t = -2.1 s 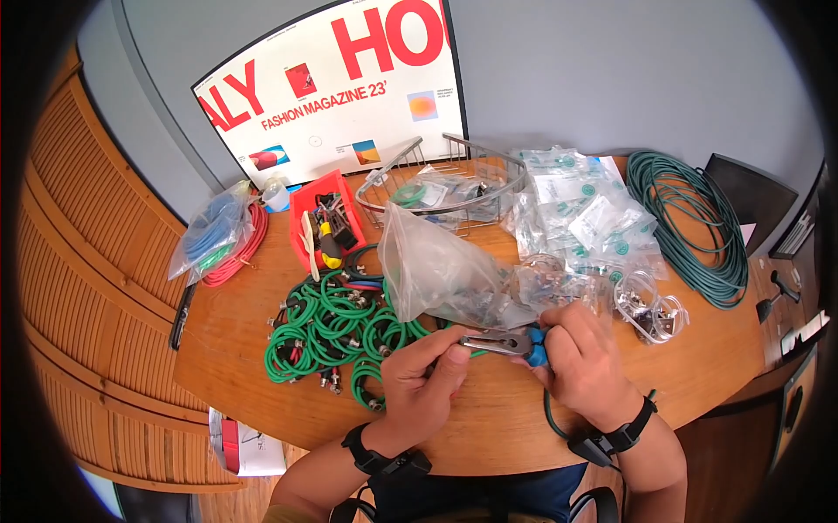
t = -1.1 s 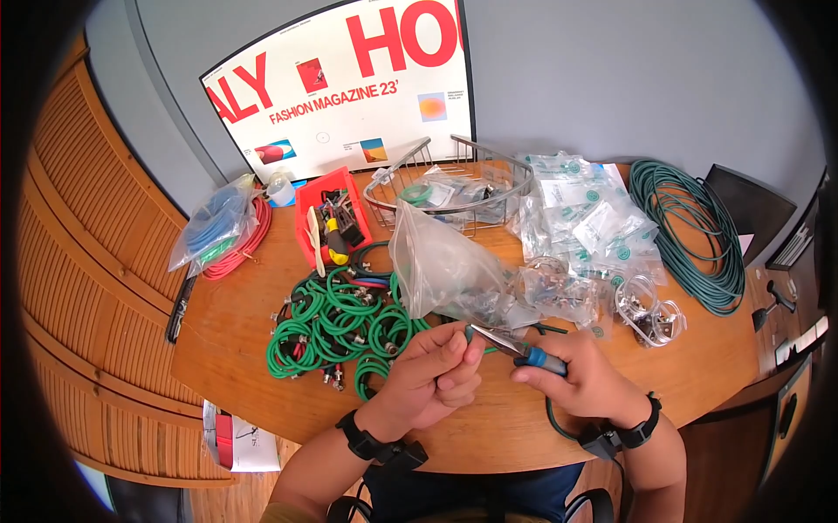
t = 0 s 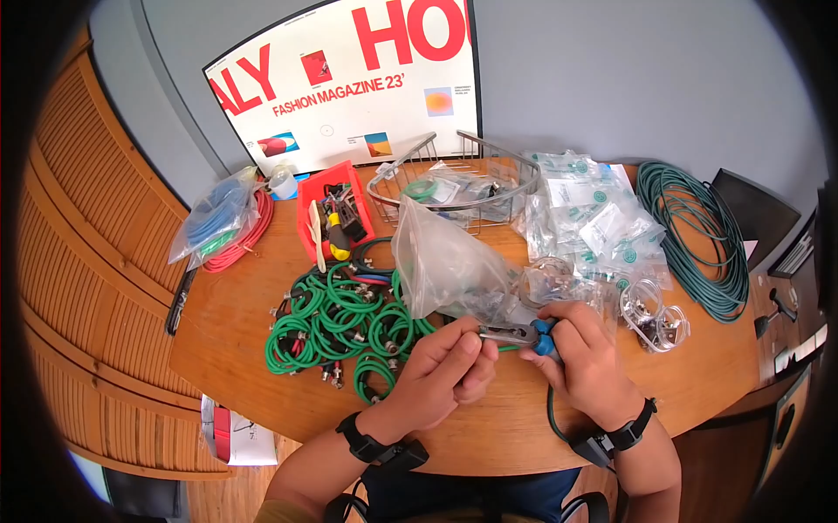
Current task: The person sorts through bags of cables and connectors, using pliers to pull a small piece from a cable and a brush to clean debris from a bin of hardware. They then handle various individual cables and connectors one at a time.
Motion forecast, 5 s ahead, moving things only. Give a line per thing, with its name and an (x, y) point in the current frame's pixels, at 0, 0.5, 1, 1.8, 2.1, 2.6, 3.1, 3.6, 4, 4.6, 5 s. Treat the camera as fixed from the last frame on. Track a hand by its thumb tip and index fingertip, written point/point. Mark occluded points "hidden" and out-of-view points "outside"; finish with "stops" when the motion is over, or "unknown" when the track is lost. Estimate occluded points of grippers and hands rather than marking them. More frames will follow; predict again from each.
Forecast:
blue-handled needle-nose pliers: (529, 336) (532, 342) (526, 348) (522, 337) (526, 332) (530, 334) (529, 333) (529, 350) (517, 362) (518, 340) (519, 338)
short dark green cable piece: (475, 335) (476, 341) (474, 327) (470, 319) (473, 322) (471, 329) (471, 328) (472, 327) (476, 329) (472, 318) (471, 321)
left hand: (469, 333)/(489, 356) (466, 338)/(488, 360) (469, 335)/(480, 346) (462, 324)/(478, 321) (473, 334)/(487, 318) (473, 338)/(487, 319) (471, 338)/(487, 319) (471, 335)/(479, 321) (458, 337)/(470, 324) (462, 323)/(474, 313) (462, 324)/(476, 312)
right hand: (523, 357)/(551, 334) (528, 357)/(558, 338) (510, 369)/(545, 357) (512, 366)/(535, 347) (522, 357)/(548, 336) (528, 351)/(559, 335) (532, 348)/(559, 336) (512, 374)/(548, 360) (525, 361)/(530, 404) (507, 368)/(533, 348) (510, 368)/(540, 348)

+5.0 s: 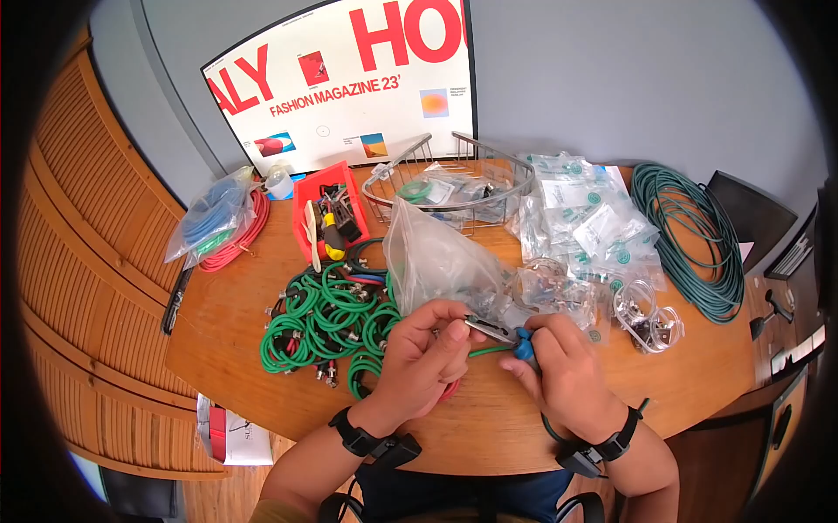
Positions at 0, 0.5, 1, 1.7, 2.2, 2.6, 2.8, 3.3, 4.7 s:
blue-handled needle-nose pliers: (512, 337) (516, 350) (506, 365) (510, 339) (511, 350) (498, 359) (494, 363) (527, 330) (512, 356)
small metal connector pin: hidden hidden hidden hidden (438, 344) (422, 341) (417, 342) (424, 344) hidden
left hand: (455, 324)/(468, 312) (455, 330)/(469, 314) (448, 335)/(465, 330) (447, 321)/(467, 310) (469, 341)/(468, 315) (461, 332)/(446, 312) (457, 333)/(445, 315) (458, 332)/(458, 311) (451, 335)/(474, 308)
right hand: (503, 367)/(532, 347) (500, 377)/(529, 356) (514, 371)/(517, 405) (501, 366)/(529, 347) (497, 374)/(522, 368) (496, 372)/(504, 399) (507, 362)/(503, 403) (515, 356)/(535, 337) (525, 357)/(520, 392)

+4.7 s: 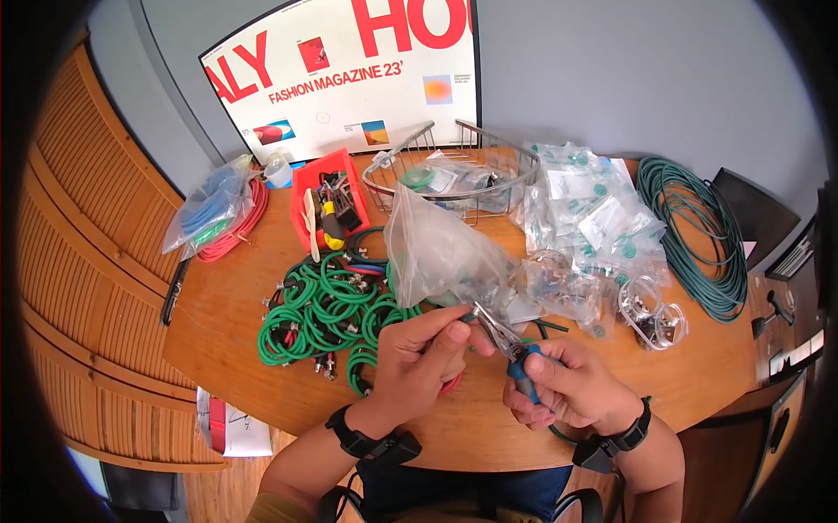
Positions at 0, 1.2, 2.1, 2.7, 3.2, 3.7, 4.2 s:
blue-handled needle-nose pliers: (516, 352) (551, 328) (525, 321) (526, 328) (516, 346) (516, 351) (516, 358)
left hand: (454, 330)/(477, 302) (451, 342)/(493, 338) (452, 311)/(487, 308) (463, 316)/(484, 312) (454, 318)/(477, 306) (447, 321)/(479, 311) (445, 323)/(478, 320)
right hand: (529, 354)/(524, 390) (571, 332)/(544, 369) (519, 347)/(542, 326) (519, 352)/(546, 335) (516, 361)/(519, 383) (539, 348)/(522, 384) (542, 353)/(523, 391)

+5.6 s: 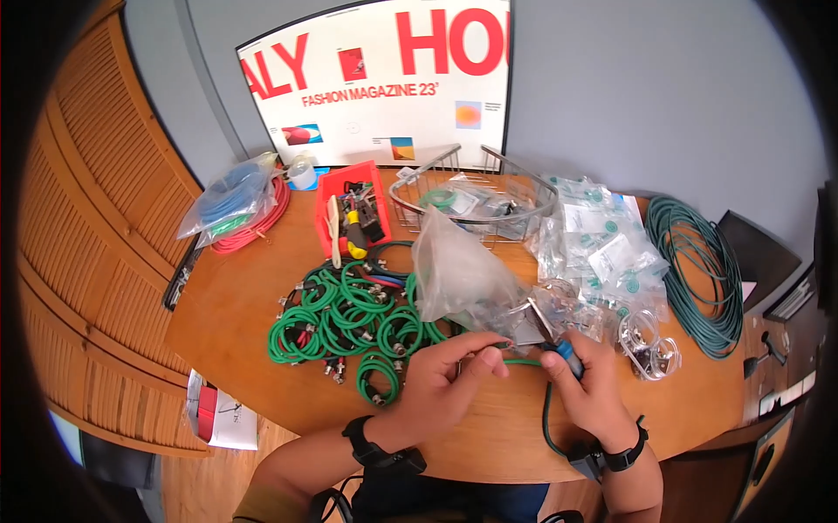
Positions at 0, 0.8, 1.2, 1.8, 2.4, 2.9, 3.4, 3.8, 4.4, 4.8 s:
blue-handled needle-nose pliers: (555, 344) (482, 267) (501, 270) (501, 267) (501, 257) (473, 280) (479, 322) (532, 292) (555, 337) (545, 337)
short dark green cable piece: (499, 345) (445, 292) (445, 297) (454, 300) (452, 296) (460, 298) (458, 306) (453, 298) (470, 325) (471, 335)
small metal connector pin: (458, 369) hidden hidden hidden hidden hidden hidden hidden hidden (438, 353)
left hand: (491, 354)/(505, 341) (436, 301)/(454, 295) (438, 304)/(457, 301) (448, 308)/(465, 302) (445, 304)/(458, 300) (451, 307)/(465, 293) (454, 314)/(460, 312) (447, 306)/(461, 303) (470, 336)/(479, 317) (471, 347)/(474, 327)
right hand: (538, 357)/(560, 364) (498, 290)/(520, 271) (519, 292)/(540, 278) (539, 273)/(546, 274) (536, 263)/(544, 265) (512, 278)/(517, 279) (516, 323)/(522, 323) (563, 310)/(571, 307) (547, 352)/(571, 339) (534, 362)/(558, 346)

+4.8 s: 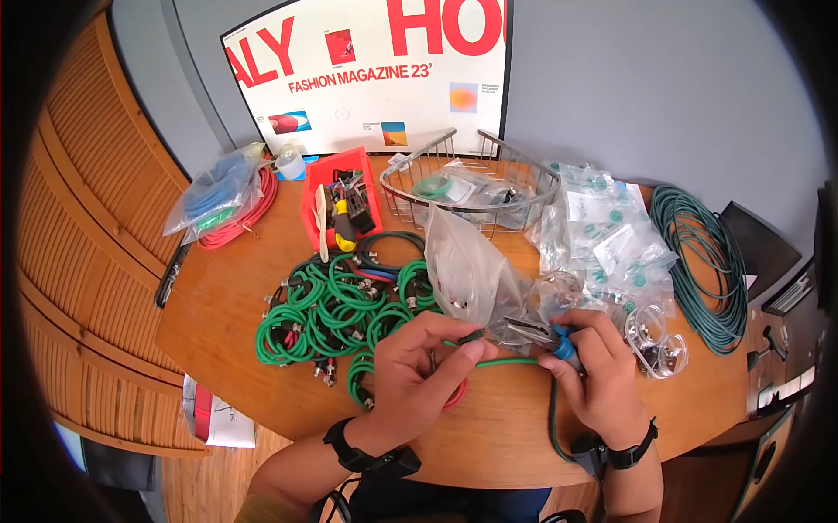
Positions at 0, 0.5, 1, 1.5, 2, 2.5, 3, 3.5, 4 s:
blue-handled needle-nose pliers: (551, 337) (543, 338) (543, 341) (544, 338) (546, 350) (535, 365) (550, 347) (549, 349) (508, 306)
short dark green cable piece: (470, 337) (474, 331) (476, 330) (475, 329) (478, 332) (474, 330) (477, 328) (424, 306) (426, 315)
left hand: (470, 351)/(474, 329) (472, 350)/(479, 314) (474, 349)/(481, 315) (475, 344)/(483, 308) (479, 346)/(487, 314) (467, 341)/(483, 315) (470, 338)/(482, 315) (415, 313)/(437, 306) (407, 308)/(434, 307)
right hand: (539, 364)/(565, 347) (536, 366)/(561, 345) (535, 368)/(562, 346) (536, 364)/(566, 345) (538, 372)/(566, 352) (515, 392)/(525, 381) (530, 369)/(540, 367) (525, 374)/(543, 361) (512, 335)/(542, 324)

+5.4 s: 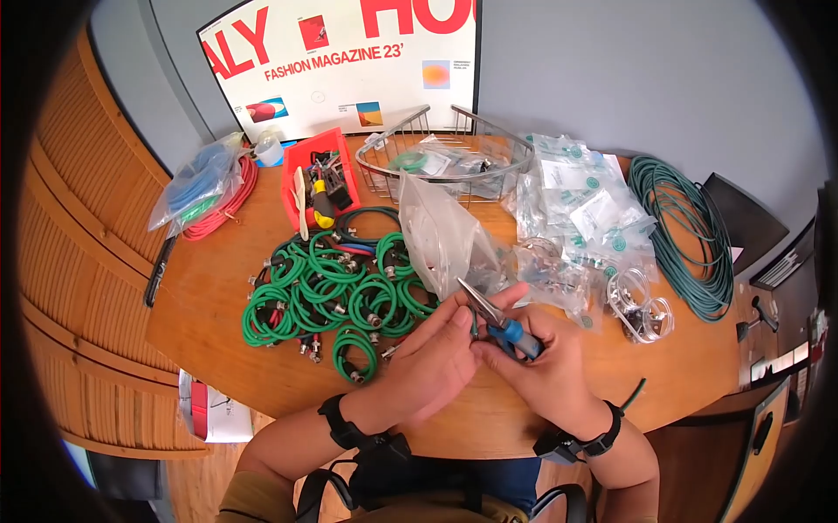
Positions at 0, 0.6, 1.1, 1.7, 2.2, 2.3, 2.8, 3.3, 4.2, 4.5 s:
blue-handled needle-nose pliers: (499, 323) (576, 276) (583, 293) (568, 294) (553, 291) (549, 290) (540, 283) (522, 295) (530, 307) (539, 306)
short dark green cable piece: (474, 323) (489, 323) (497, 337) (496, 333) (497, 328) (496, 327) (475, 310) (458, 303) (462, 311) (476, 309)
small metal connector pin: hidden (531, 323) (524, 330) (516, 325) (511, 323) (511, 323) (480, 309) (463, 289) (469, 298) (480, 297)
left hand: (466, 306)/(502, 282) (488, 331)/(493, 319) (493, 350)/(498, 330) (490, 345)/(494, 326) (488, 343)/(491, 324) (486, 342)/(489, 323) (458, 304)/(474, 301) (437, 288)/(466, 301) (442, 288)/(470, 307) (453, 308)/(489, 315)
right hand: (481, 348)/(505, 343) (529, 328)/(539, 315) (527, 340)/(539, 322) (516, 336)/(528, 318) (508, 331)/(519, 312) (507, 331)/(518, 312) (522, 308)/(545, 314) (522, 313)/(546, 308) (522, 325)/(544, 306) (530, 323)/(558, 304)

